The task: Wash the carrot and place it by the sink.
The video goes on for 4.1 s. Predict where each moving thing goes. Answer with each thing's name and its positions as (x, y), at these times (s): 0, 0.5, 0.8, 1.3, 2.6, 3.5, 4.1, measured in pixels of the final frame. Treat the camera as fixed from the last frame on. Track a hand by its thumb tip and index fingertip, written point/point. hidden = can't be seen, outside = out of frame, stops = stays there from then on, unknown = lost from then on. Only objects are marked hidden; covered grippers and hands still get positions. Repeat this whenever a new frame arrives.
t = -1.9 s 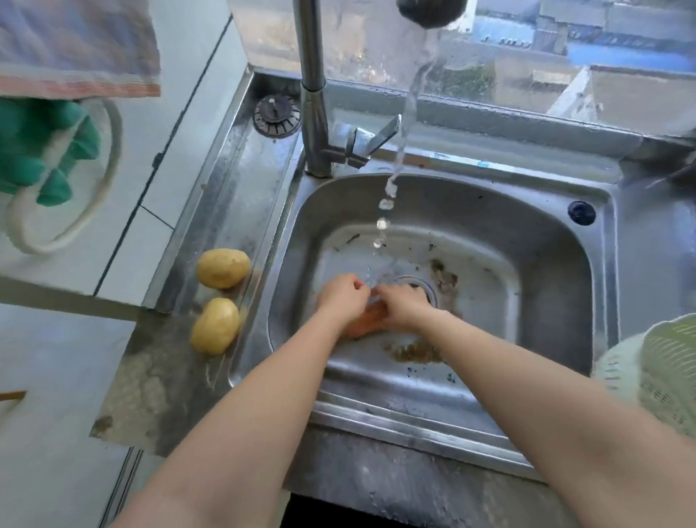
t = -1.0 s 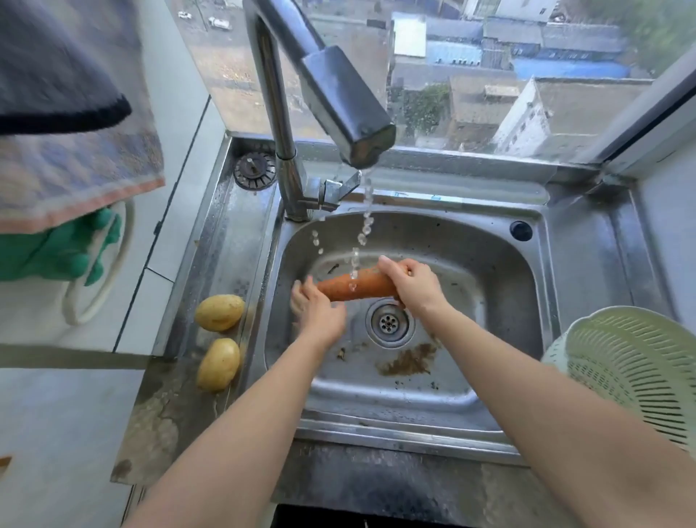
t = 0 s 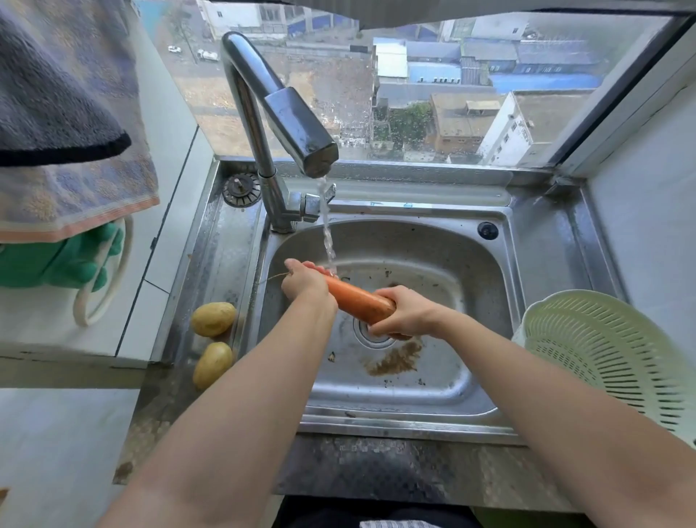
large orange carrot: (353, 299) (373, 308) (370, 304) (371, 307) (355, 300) (361, 294) (360, 260)
left hand: (292, 259)/(315, 266) (335, 247)/(346, 266) (317, 254)/(333, 262) (316, 249)/(334, 263) (309, 240)/(327, 252) (323, 242)/(334, 245) (333, 271)/(352, 291)
right hand: (369, 332)/(365, 314) (379, 335)/(373, 332) (378, 334)/(375, 320) (374, 334)/(370, 325) (349, 286)/(346, 312) (358, 274)/(345, 311) (349, 257)/(347, 257)

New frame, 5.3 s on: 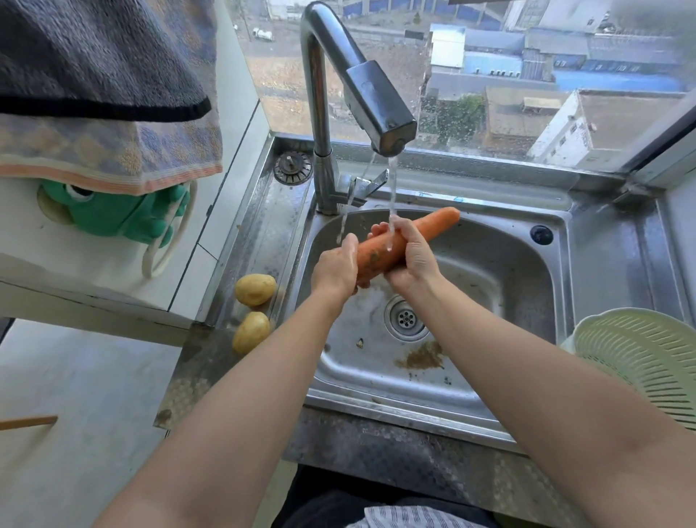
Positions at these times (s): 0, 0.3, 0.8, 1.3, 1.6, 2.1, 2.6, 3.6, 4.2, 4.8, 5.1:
large orange carrot: (400, 242) (400, 243) (413, 244) (427, 244) (424, 246) (422, 242) (415, 246) (416, 245) (420, 245) (410, 243) (381, 259)
left hand: (354, 228)/(365, 260) (354, 232)/(362, 260) (377, 245)/(381, 255) (389, 242)/(391, 252) (381, 238)/(387, 249) (399, 250)/(393, 248) (372, 236)/(378, 250) (379, 243)/(382, 251) (389, 242)/(385, 251) (376, 238)/(375, 251) (333, 237)/(348, 253)
right hand: (381, 219)/(384, 226) (376, 225)/(380, 230) (394, 227)/(402, 227) (404, 229)/(409, 231) (403, 228)/(409, 234) (410, 222)/(416, 231) (400, 223)/(406, 231) (404, 223)/(411, 232) (407, 223)/(411, 234) (384, 229)/(411, 239) (410, 231)/(395, 267)

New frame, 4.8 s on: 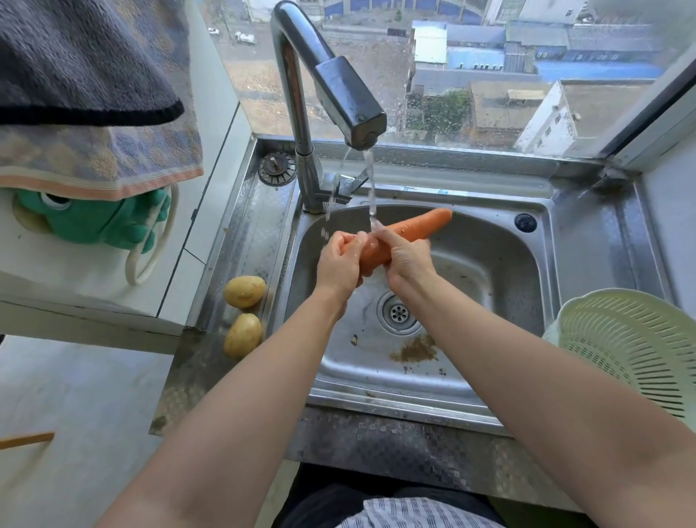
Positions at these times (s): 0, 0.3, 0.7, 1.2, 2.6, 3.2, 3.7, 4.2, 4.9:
large orange carrot: (396, 237) (368, 254) (379, 276) (389, 282) (398, 282) (388, 279) (391, 280) (397, 282) (385, 273)
left hand: (361, 234)/(362, 247) (319, 235)/(336, 251) (340, 227)/(338, 241) (350, 215)/(362, 227) (362, 228)/(376, 227) (350, 241)/(361, 239) (357, 225)/(366, 227) (358, 217)/(372, 226) (346, 224)/(360, 228)
right hand: (369, 225)/(398, 233) (395, 225)/(382, 261) (357, 252)/(357, 274) (381, 246)/(367, 291) (395, 246)/(381, 292) (384, 248)/(384, 279) (375, 268)/(372, 285) (369, 300)/(373, 288) (360, 259)/(363, 255)

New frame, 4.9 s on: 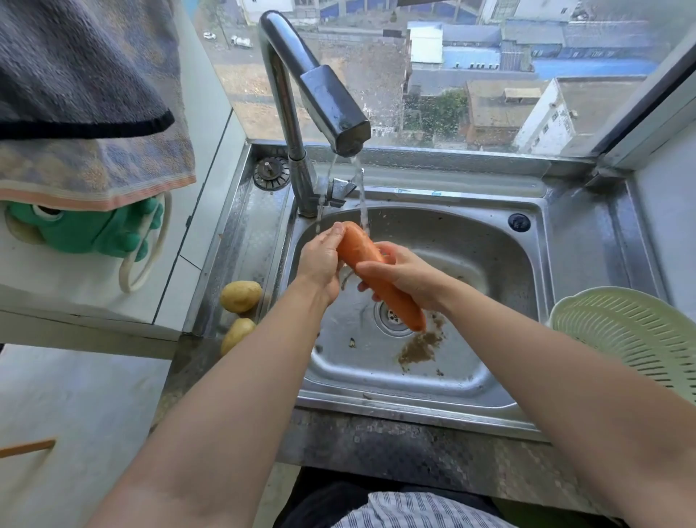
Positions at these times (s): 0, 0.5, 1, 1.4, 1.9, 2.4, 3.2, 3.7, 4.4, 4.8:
large orange carrot: (380, 275) (375, 277) (379, 283) (379, 277) (372, 277) (370, 265) (385, 277) stops
left hand: (339, 227)/(354, 231) (337, 225)/(336, 230) (340, 231)/(349, 238) (326, 232)/(347, 235) (312, 219)/(338, 235) (358, 218)/(333, 232) (347, 231)/(341, 230) (350, 225)/(348, 224) (361, 234)/(351, 228) (343, 228)/(344, 236)
right hand: (354, 262)/(357, 258) (348, 267)/(350, 265) (350, 238)/(351, 277) (360, 237)/(351, 278) (360, 253)/(346, 282) (358, 255)/(353, 249) (370, 288)/(369, 255) stops

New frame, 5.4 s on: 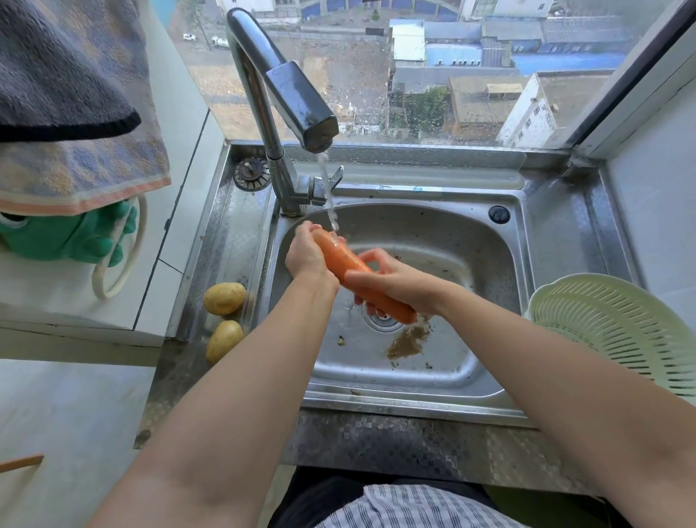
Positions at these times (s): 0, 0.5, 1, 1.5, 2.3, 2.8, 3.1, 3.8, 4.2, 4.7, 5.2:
large orange carrot: (359, 274) (358, 266) (358, 270) (354, 270) (354, 257) (337, 258) (327, 259) (328, 269) (342, 260) (342, 264) (327, 280)
left hand: (320, 224)/(326, 229) (322, 212)/(327, 228) (322, 224)/(335, 234) (315, 226)/(328, 235) (333, 263)/(349, 289) (293, 255)/(308, 278) (297, 257)/(318, 287) (312, 298)/(326, 310) (324, 250)/(331, 280) (324, 251)/(333, 283) (312, 272)/(335, 297)
right hand: (346, 279)/(351, 268) (341, 248)/(342, 270) (333, 257)/(341, 274) (340, 248)/(334, 269) (343, 229)/(362, 219) (343, 205)/(338, 231) (305, 240)/(329, 230) (319, 222)/(326, 242) (347, 212)/(343, 226) (364, 202)/(350, 221) (345, 209)/(322, 220)

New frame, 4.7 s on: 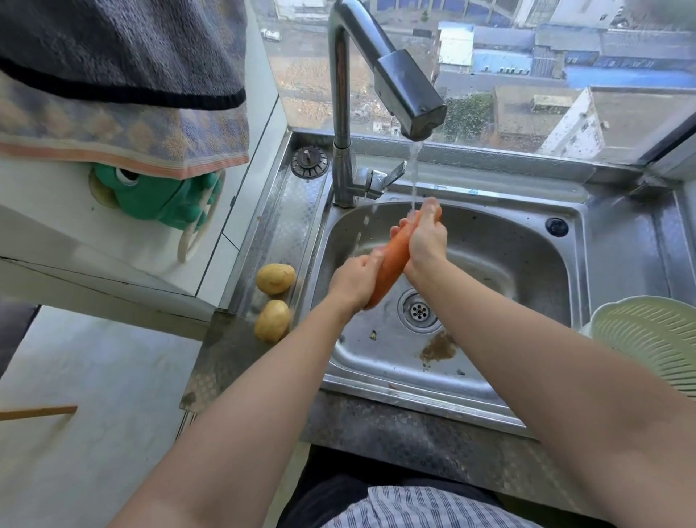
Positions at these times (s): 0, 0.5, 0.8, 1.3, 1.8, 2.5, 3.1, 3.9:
large orange carrot: (395, 258) (379, 272) (375, 276) (379, 274) (380, 245) (424, 244) (425, 248) (402, 260)
left hand: (381, 243)/(382, 276) (365, 262)/(385, 290) (370, 274)/(381, 300) (362, 257)/(376, 283) (356, 235)/(363, 255) (404, 233)/(395, 253) (406, 244)/(398, 258) (398, 261)/(390, 286)
right hand: (424, 199)/(407, 216) (405, 204)/(382, 212) (384, 204)/(382, 215) (409, 202)/(393, 211) (400, 202)/(394, 210) (438, 208)/(434, 221) (461, 199)/(431, 225) (446, 208)/(428, 212)

